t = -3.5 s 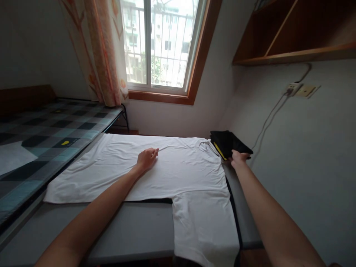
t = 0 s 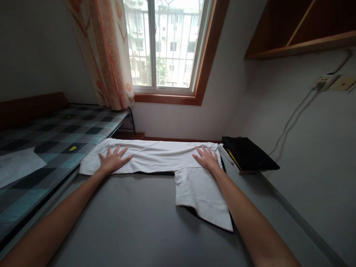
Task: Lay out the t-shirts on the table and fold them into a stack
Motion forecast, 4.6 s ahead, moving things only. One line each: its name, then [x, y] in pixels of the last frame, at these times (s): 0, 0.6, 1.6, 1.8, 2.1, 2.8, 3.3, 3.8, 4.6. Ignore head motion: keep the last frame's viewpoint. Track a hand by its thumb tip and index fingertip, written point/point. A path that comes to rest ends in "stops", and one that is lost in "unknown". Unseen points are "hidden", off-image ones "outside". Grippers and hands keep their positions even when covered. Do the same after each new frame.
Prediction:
white t-shirt: [166, 158] [167, 156] [167, 159] [167, 159] [167, 159] [167, 161] stops
unfolded black t-shirt: [167, 174] [168, 173] [170, 190] stops
right hand: [193, 155]/[197, 147] [196, 156]/[198, 149] [219, 161]/[221, 160] [219, 163]/[224, 164] [220, 163]/[224, 160] [222, 168]/[219, 167] [225, 173]/[224, 170] [212, 166]/[210, 165] [214, 168]/[211, 168]

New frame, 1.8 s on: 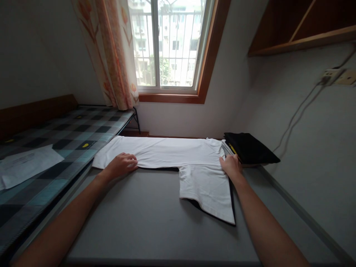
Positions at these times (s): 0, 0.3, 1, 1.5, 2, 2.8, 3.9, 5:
left hand: [137, 167]/[138, 166] [120, 165]/[129, 161] [96, 165]/[102, 164] [110, 170]/[110, 167] [170, 176]/[176, 173] [182, 181]/[193, 183] [185, 153]/[184, 157] [180, 160]/[179, 154]
right hand: [221, 157]/[226, 159] [222, 157]/[226, 155] [223, 162]/[221, 161] [227, 166]/[225, 164] [214, 160]/[212, 160] [216, 162]/[213, 162] [234, 150]/[223, 152] [210, 162]/[208, 160]

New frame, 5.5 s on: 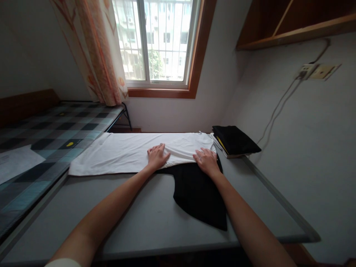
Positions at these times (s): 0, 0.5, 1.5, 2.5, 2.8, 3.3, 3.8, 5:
left hand: [169, 153]/[167, 146] [168, 152]/[165, 146] [168, 152]/[166, 146] [177, 159]/[179, 158] [178, 164]/[182, 163] [178, 162]/[180, 164] [176, 163]/[176, 167] [177, 162]/[179, 165]
right hand: [195, 155]/[195, 152] [198, 155]/[199, 152] [185, 142]/[184, 140] [207, 151]/[208, 151] [208, 150]/[208, 152] [208, 150]/[206, 151] [207, 153]/[207, 156] [208, 153]/[208, 158]

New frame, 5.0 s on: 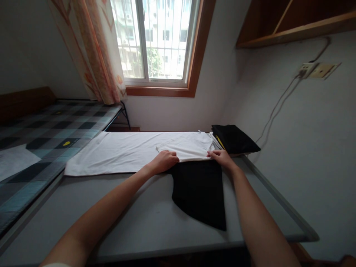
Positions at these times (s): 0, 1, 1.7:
left hand: [176, 161]/[178, 164] [163, 150]/[164, 146] [163, 150]/[164, 147]

